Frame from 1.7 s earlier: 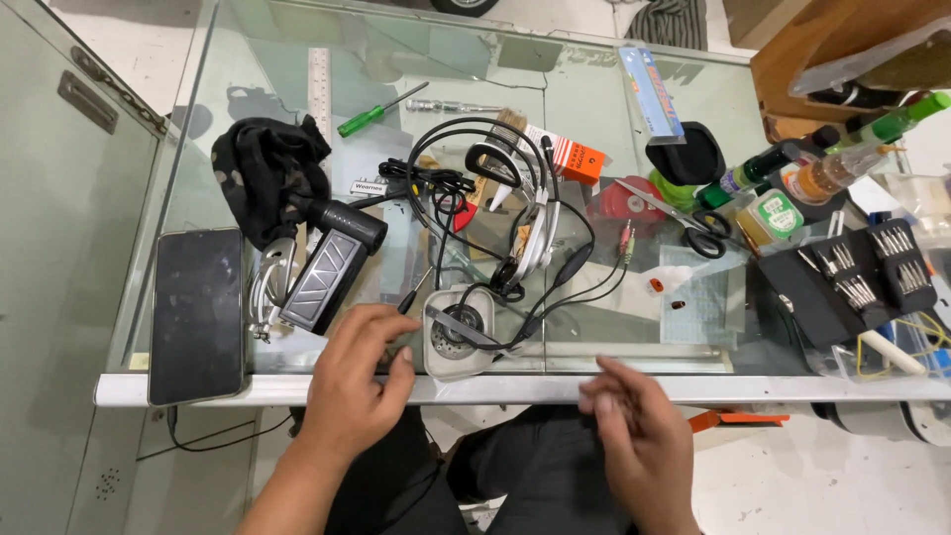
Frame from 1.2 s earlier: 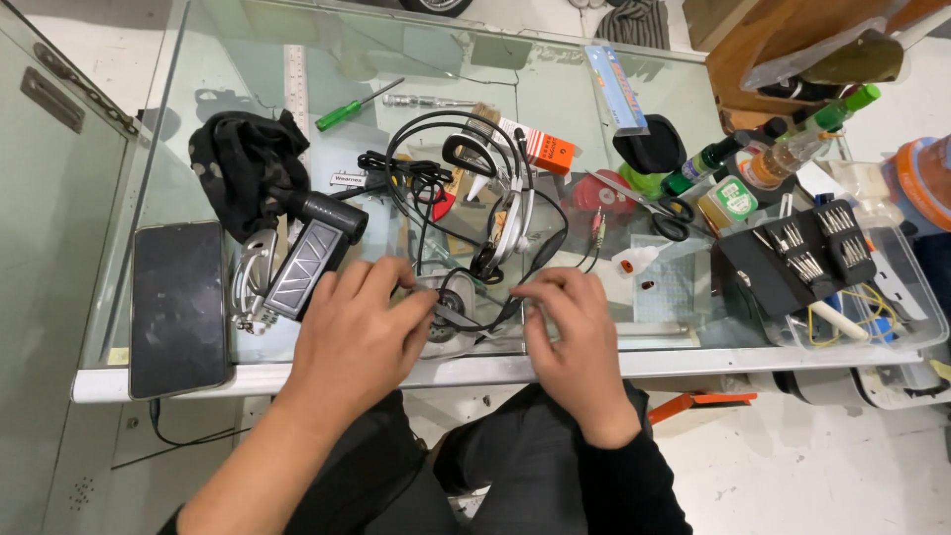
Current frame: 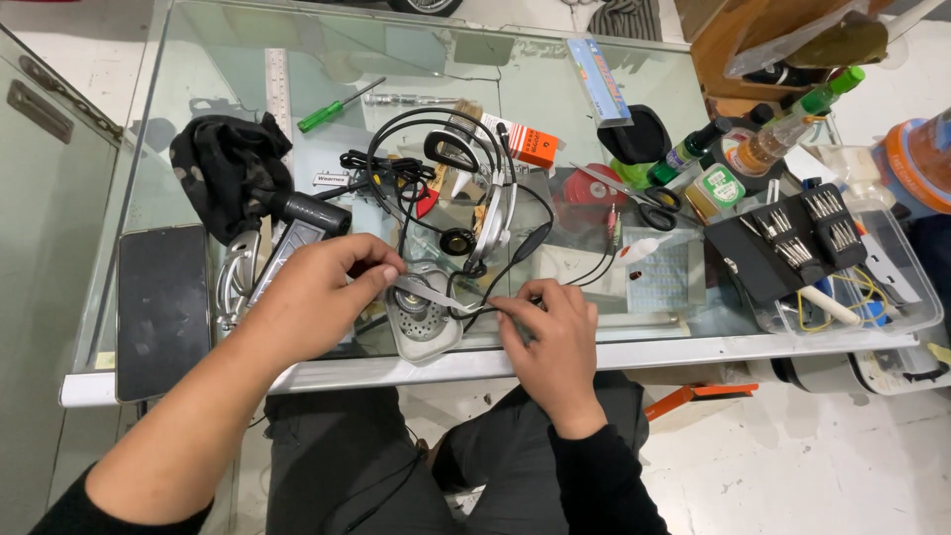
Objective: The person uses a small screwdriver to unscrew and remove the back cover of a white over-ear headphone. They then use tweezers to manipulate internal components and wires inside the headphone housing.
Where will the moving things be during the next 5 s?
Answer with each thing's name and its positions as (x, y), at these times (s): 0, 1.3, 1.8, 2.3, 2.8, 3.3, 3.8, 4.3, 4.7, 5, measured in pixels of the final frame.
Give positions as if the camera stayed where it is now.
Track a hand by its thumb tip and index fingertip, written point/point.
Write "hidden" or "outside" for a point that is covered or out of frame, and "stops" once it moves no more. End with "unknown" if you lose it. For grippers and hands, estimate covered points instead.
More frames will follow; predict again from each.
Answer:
gray earcup plate with speaker driver: (422, 314) (440, 313) (438, 318) (445, 303) (452, 299) (463, 305) (454, 298) (437, 305) (444, 304) (449, 302)
silver tweezers: (426, 293) (379, 268) (362, 286) stops
left hand: (388, 277)/(396, 273) (321, 267)/(336, 263) (335, 310)/(341, 291) (428, 316)/(435, 305) (430, 304)/(437, 298) (429, 301)/(437, 302) (437, 293)/(427, 289) (342, 202)/(345, 205) (331, 321)/(345, 313) (330, 332)/(347, 326)
right hand: (503, 313)/(493, 305) (469, 317)/(451, 312) (461, 305)/(454, 295) (458, 312)/(457, 311) (475, 317)/(471, 317) (462, 327)/(459, 327) (459, 329)/(456, 329) (470, 326)/(468, 328) (392, 266)/(397, 266) (384, 230)/(371, 236)

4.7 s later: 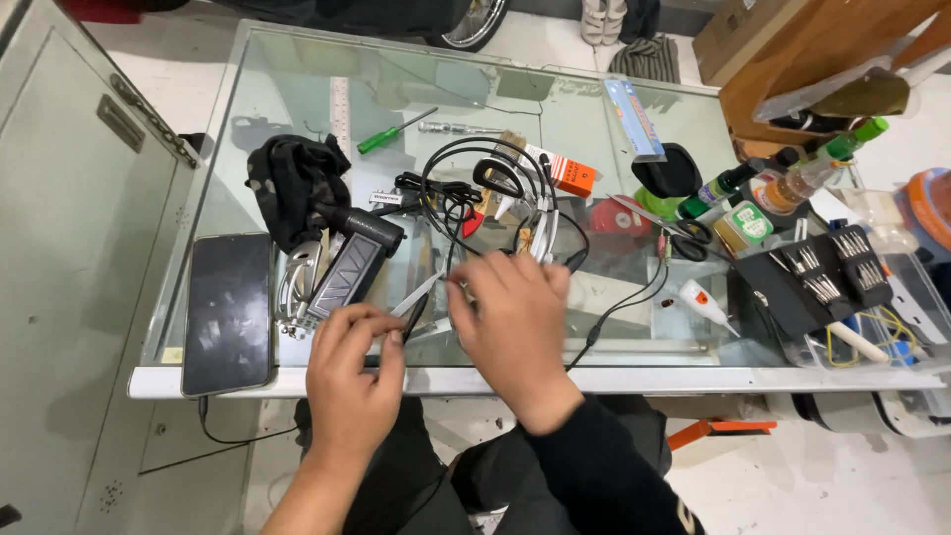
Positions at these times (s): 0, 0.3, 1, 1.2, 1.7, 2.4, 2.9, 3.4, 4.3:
white headset with black wire headband: (535, 226) (535, 226) (538, 235) (562, 234) (610, 234) (600, 240) (602, 241) (601, 238) (610, 237)
left hand: (394, 333)/(406, 327) (390, 343)/(404, 339) (394, 343)/(410, 335) (424, 312)/(439, 295) (593, 215)/(654, 142) (554, 210)/(580, 189) (579, 174)/(593, 159) (598, 161)/(613, 142) (632, 269)/(615, 233)
right hand: (453, 284)/(458, 285) (437, 251)/(426, 256) (541, 245)/(564, 226) (571, 251)/(591, 217) (574, 275)/(614, 244) (576, 278)/(616, 240) (578, 273)/(620, 224) (562, 284)/(606, 230) (567, 285)/(605, 242)

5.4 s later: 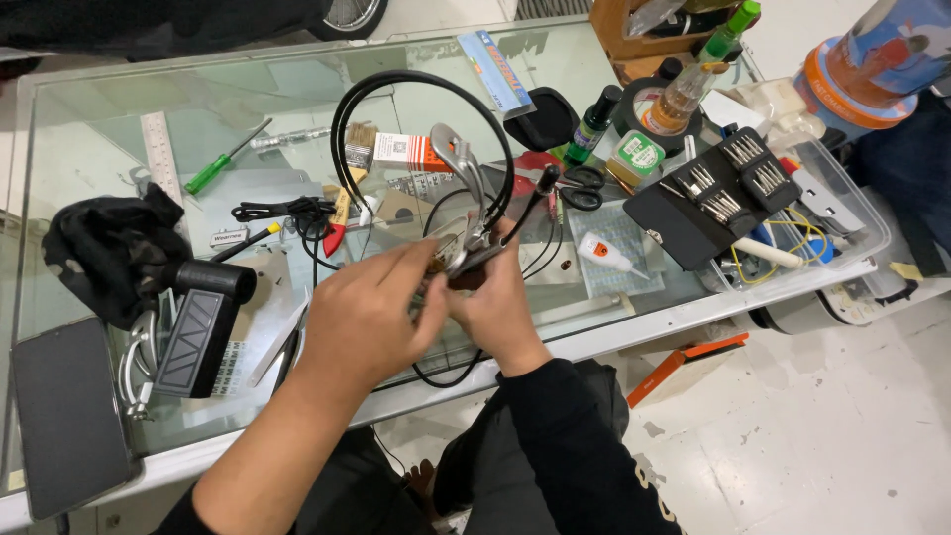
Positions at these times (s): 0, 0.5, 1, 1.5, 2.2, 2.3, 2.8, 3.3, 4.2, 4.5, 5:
white headset with black wire headband: (475, 241) (449, 240) (446, 241) (446, 243) (434, 233) (432, 233) (423, 229) (424, 231) (427, 217) (423, 220) (406, 228)
left hand: (444, 283)/(433, 244) (287, 339)/(308, 325) (268, 347)/(293, 339) (304, 250)/(278, 209) (378, 294)/(384, 262) (389, 298)/(377, 244) (396, 300)/(375, 245) (396, 296)/(399, 250) (416, 237)/(400, 257) (426, 292)/(407, 248) (435, 307)/(405, 267)
right hand: (426, 282)/(475, 225) (420, 275)/(465, 212) (423, 268)/(457, 205) (433, 271)/(453, 209) (436, 270)/(460, 203) (429, 273)/(452, 206) (440, 258)/(446, 198) (446, 255)/(451, 199) (438, 262)/(457, 207) (449, 254)/(473, 208) (437, 232)/(434, 220)

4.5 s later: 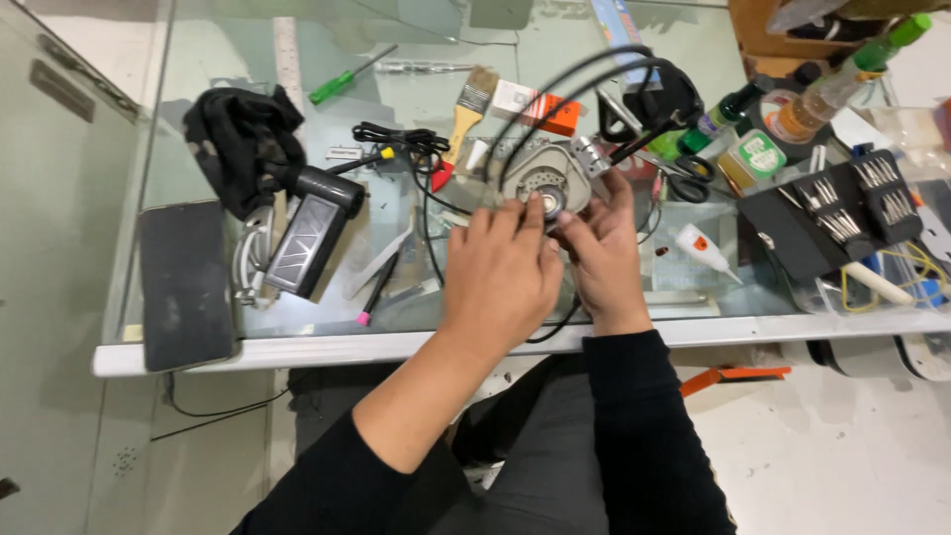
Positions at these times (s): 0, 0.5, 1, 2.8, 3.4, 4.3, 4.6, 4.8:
white headset with black wire headband: (550, 175) (530, 180) (512, 180) (512, 180) (512, 180) (524, 144) stops
gray perforated earcup cover: hidden hidden hidden outside (418, 296) (495, 172) (505, 163) (509, 175)
left hand: (552, 243)/(540, 198) (559, 260)/(532, 216) (494, 406)/(494, 381) outside (438, 352)/(386, 233) (484, 223)/(485, 142) (478, 212)/(499, 136) (478, 219)/(511, 148)
right hand: (565, 214)/(599, 174) (559, 191)/(554, 179) (576, 193)/(568, 199) unknown

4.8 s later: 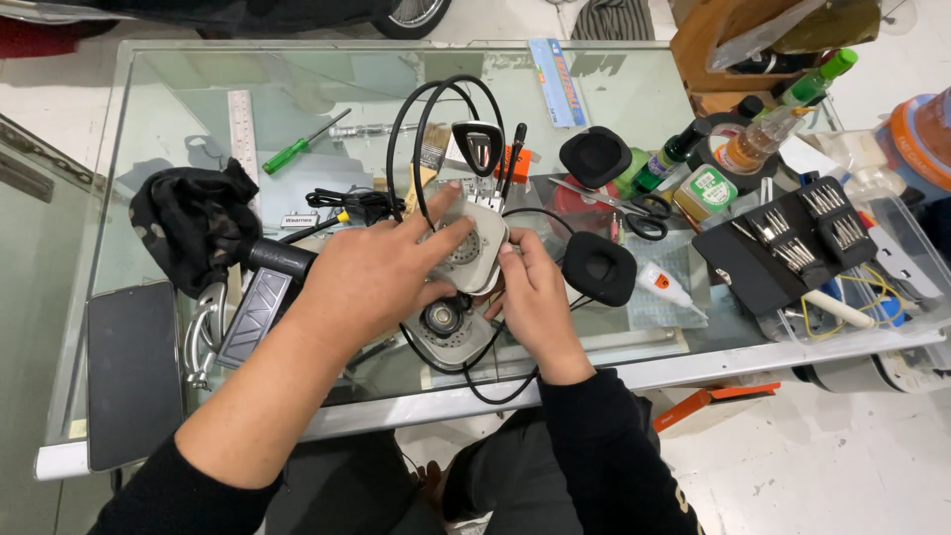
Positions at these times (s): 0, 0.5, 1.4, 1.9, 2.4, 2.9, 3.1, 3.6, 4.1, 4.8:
white headset with black wire headband: (480, 208) (482, 204) (475, 237) (475, 241) (470, 242) (456, 238) (442, 234) (439, 227) (436, 216) (462, 228)
gray perforated earcup cover: (467, 247) (462, 247) (389, 233) (415, 235) (399, 210) (412, 205) (410, 213) (413, 216) (419, 226) (438, 244)
left hand: (440, 291)/(466, 221) (439, 301)/(434, 291) (384, 228)/(396, 223) (423, 240)/(411, 256) (398, 200)/(392, 197) (388, 197)/(383, 194) (380, 199)/(377, 195) (386, 200)/(388, 199) (399, 214)/(406, 205) (426, 261)/(452, 215)
right hand: (513, 249)/(489, 241) (516, 246)/(492, 238) (519, 249)/(494, 240) (516, 250)/(493, 241) (513, 245)/(496, 233) (481, 235)/(496, 216) (460, 238)/(451, 219) (447, 246)/(439, 241) (440, 251)/(439, 244) (461, 263)/(462, 255)

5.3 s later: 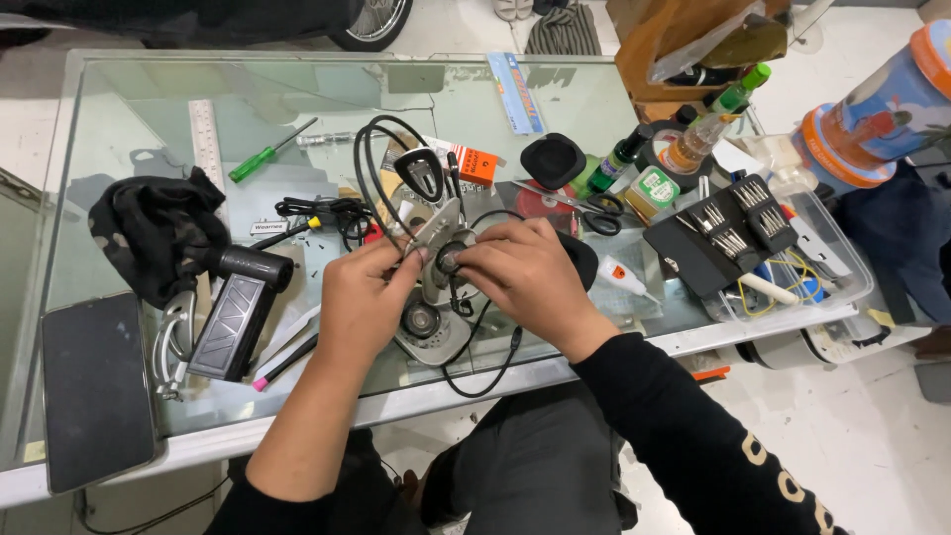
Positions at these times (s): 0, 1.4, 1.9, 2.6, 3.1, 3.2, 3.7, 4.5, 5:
white headset with black wire headband: (450, 235) (446, 237) (442, 234) (455, 234) (536, 222) (542, 245) (535, 238) (535, 243) (531, 252)
gray perforated earcup cover: (432, 238) (448, 264) (455, 259) (466, 262) (517, 249) (516, 256) (509, 258) stops
left hand: (416, 257)/(421, 251) (431, 306)/(444, 276) (434, 300)/(444, 257) (400, 319)/(409, 320) (494, 304)/(493, 242) (492, 295)/(497, 241) (503, 300)/(484, 248) (505, 299)/(498, 253) (475, 310)/(470, 269)
right hand: (461, 265)/(456, 260) (461, 267)/(465, 262) (499, 249)/(492, 232) (477, 262)/(475, 249) (506, 260)/(520, 226) (508, 259)/(529, 225) (537, 246)/(543, 222) (561, 249)/(542, 223) (514, 258)/(538, 220)

